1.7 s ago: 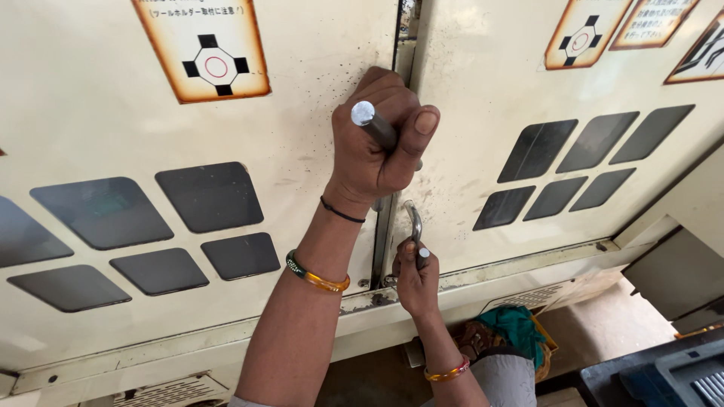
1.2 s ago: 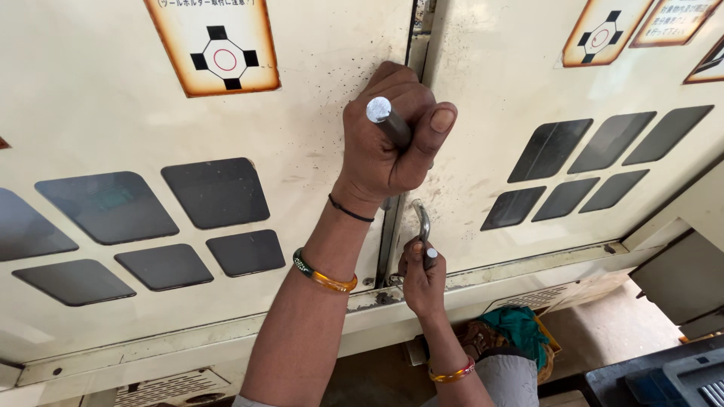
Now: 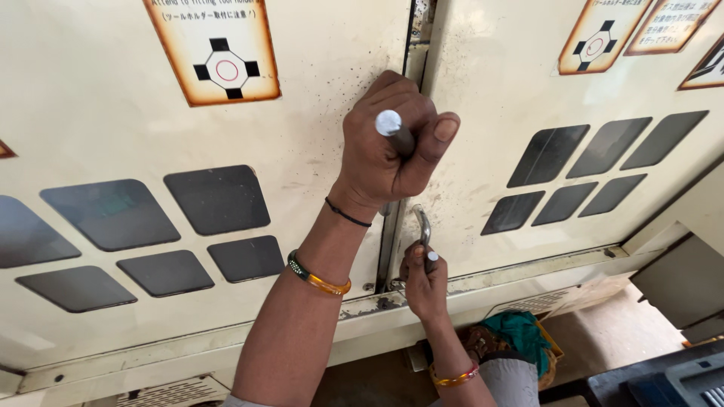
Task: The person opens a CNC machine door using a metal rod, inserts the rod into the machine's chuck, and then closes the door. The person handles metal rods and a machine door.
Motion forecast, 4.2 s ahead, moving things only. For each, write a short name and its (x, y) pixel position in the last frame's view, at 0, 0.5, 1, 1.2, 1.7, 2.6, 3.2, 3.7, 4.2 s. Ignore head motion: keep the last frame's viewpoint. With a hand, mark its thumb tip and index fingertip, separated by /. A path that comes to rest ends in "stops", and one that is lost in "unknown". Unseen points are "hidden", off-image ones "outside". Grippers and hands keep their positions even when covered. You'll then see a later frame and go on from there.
cream sliding machine door with windows and warning labels: (200, 176) (222, 176) (281, 164) (296, 161) (327, 146) outside stops
cream sliding machine door with windows and latch: (553, 142) (621, 132) (713, 122) outside outside stops
dark unmachined metal rod: (402, 139) (392, 143) (386, 141) (386, 126) (374, 142) outside outside (685, 12) (684, 8)
metal rod with machined end: (431, 261) (492, 246) (611, 227) (655, 222) (573, 248) hidden hidden (484, 88) (486, 86)
shiny machined metal rod: hidden hidden hidden (438, 125) (438, 125) (509, 70) (514, 71) (532, 83) (534, 88)
left hand: (457, 116)/(419, 147) (446, 121)/(417, 142) (432, 110)/(393, 135) (415, 105)/(391, 124) (392, 112)/(381, 131) outside outside outside/(654, 6) outside/(651, 2)
right hand: (420, 246)/(411, 267) (480, 230)/(474, 252) (607, 209)/(586, 228) (661, 200)/(630, 210) (590, 215)/(559, 213) (498, 61)/(498, 96) (505, 67)/(491, 76) (511, 71)/(513, 67) (508, 79)/(518, 74)

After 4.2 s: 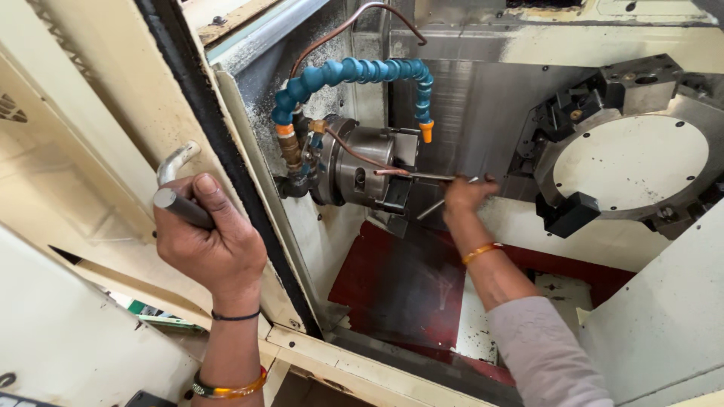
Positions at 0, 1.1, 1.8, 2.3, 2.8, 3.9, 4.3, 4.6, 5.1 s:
dark unmachined metal rod: (190, 211) (208, 214) (198, 214) hidden hidden outside outside outside outside
metal rod with machined end: (436, 177) (428, 177) (425, 178) (445, 204) (445, 204) hidden hidden hidden hidden
shiny machined metal rod: (445, 200) (421, 236) (419, 244) (678, 397) hidden hidden hidden hidden hidden
left hand: (204, 182)/(213, 191) (225, 187)/(229, 216) (213, 192)/(207, 187) (207, 225)/(205, 224) unknown
right hand: (456, 178)/(481, 174) (426, 197)/(450, 174) (419, 202)/(442, 182) (623, 369)/(611, 328) unknown

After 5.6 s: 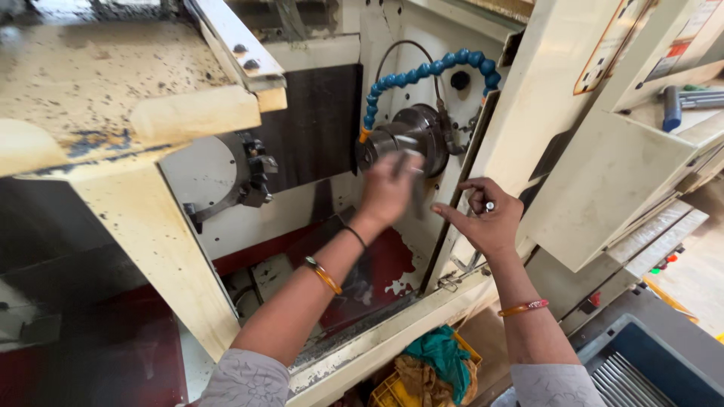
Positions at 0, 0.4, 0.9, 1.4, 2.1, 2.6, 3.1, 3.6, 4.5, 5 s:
dark unmachined metal rod: (398, 170) (424, 182) (333, 174) (343, 164) (341, 164) (346, 165) (357, 160) stops
shiny machined metal rod: (488, 207) (481, 208) (494, 198) (507, 194) (510, 192) (510, 191) (512, 190) (512, 188) (509, 195) (495, 198)
dark metal rod with shiny turned tip: (417, 194) (476, 204) (489, 196) (502, 191) (505, 192) (505, 191) (509, 190) (510, 189) (507, 193) (497, 197)
left hand: (410, 160)/(411, 161) (433, 193)/(423, 189) (340, 173)/(335, 169) (352, 157)/(347, 154) (333, 160)/(327, 161) (332, 166)/(325, 163) (351, 168)/(347, 158) (354, 183)/(346, 158) (352, 184)/(348, 156) (285, 195)/(279, 188)
right hand: (440, 204)/(464, 190) (456, 190)/(464, 197) (469, 179)/(476, 190) (483, 173)/(490, 185) (486, 172)/(492, 184) (487, 171)/(493, 182) (489, 170)/(495, 181) (487, 169)/(494, 183) (484, 176)/(493, 187) (471, 179)/(479, 193)

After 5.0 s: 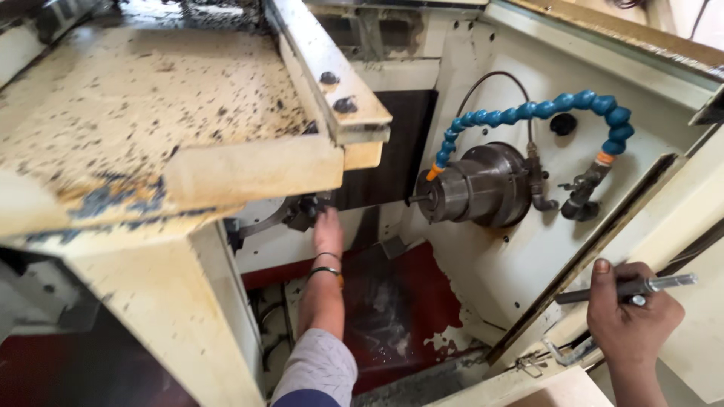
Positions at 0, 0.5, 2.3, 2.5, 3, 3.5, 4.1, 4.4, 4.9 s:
cream sliding machine door with windows and latch: (667, 237) (667, 237) (667, 237) (393, 386) (399, 262) (409, 321) (422, 363) (339, 362) (339, 362)
shiny machined metal rod: (637, 301) (639, 297) hidden hidden outside outside outside outside hidden
dark metal rod with shiny turned tip: (624, 289) (629, 287) hidden outside outside outside outside outside hidden
left hand: (337, 226)/(332, 217) (362, 238)/(367, 232) unknown
right hand: (600, 267)/(606, 285) (604, 266)/(609, 283) (328, 375)/(340, 384) (335, 395)/(346, 399) outside outside outside outside outside

